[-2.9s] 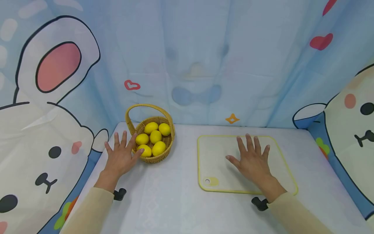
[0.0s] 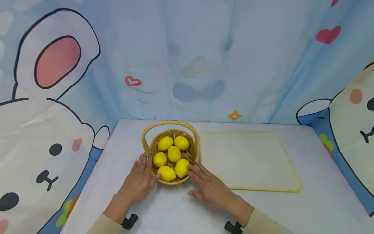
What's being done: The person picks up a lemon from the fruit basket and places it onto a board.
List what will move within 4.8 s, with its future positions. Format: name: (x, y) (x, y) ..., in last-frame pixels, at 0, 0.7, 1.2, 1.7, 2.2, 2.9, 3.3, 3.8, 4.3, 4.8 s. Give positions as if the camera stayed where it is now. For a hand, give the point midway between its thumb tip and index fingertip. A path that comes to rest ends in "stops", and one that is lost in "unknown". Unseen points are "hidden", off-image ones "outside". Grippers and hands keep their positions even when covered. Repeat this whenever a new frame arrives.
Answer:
yellow lemon: (174, 154) (174, 154) (173, 154) (172, 156) (172, 156) (170, 151) (176, 154) (194, 156) (218, 143) (220, 142)
right hand: (198, 180) (181, 152) (180, 150) (179, 154) (179, 154) (178, 148) (184, 152) (202, 154) (224, 140) (226, 139)

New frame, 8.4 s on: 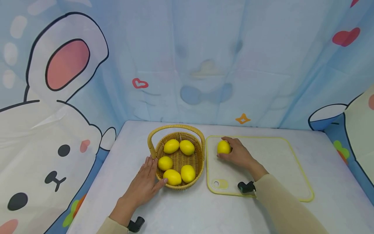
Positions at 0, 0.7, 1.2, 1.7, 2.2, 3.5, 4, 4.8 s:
yellow lemon: (188, 174) (188, 174) (188, 174) (188, 174) (188, 174) (179, 163) (179, 163) (176, 156)
right hand: (229, 145) (231, 144) (226, 149) (211, 160) (191, 166) (187, 159) (184, 160) (184, 154)

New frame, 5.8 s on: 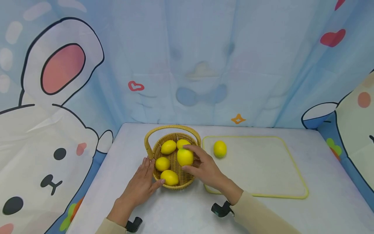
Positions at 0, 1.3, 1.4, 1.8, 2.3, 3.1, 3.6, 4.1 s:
yellow lemon: (185, 157) (241, 145) (240, 146) (239, 149) stops
right hand: (193, 156) (247, 142) (247, 143) (245, 146) stops

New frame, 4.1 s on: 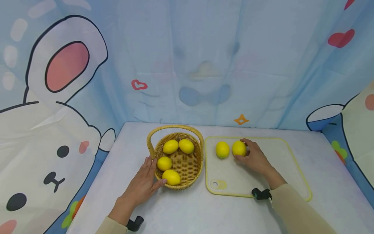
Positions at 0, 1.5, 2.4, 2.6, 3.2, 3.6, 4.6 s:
right hand: (246, 147) (247, 144) (215, 158) (202, 161) (181, 156) (179, 164) (179, 173)

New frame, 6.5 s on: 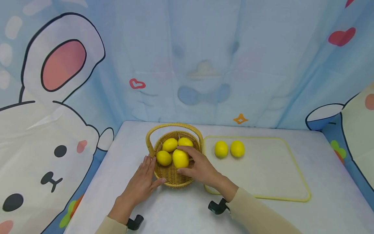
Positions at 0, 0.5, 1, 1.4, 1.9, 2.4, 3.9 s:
yellow lemon: (181, 159) (188, 159) (203, 160) (229, 152) (256, 144) (263, 148) hidden
right hand: (188, 158) (195, 158) (210, 158) (235, 151) (262, 142) (268, 144) unknown

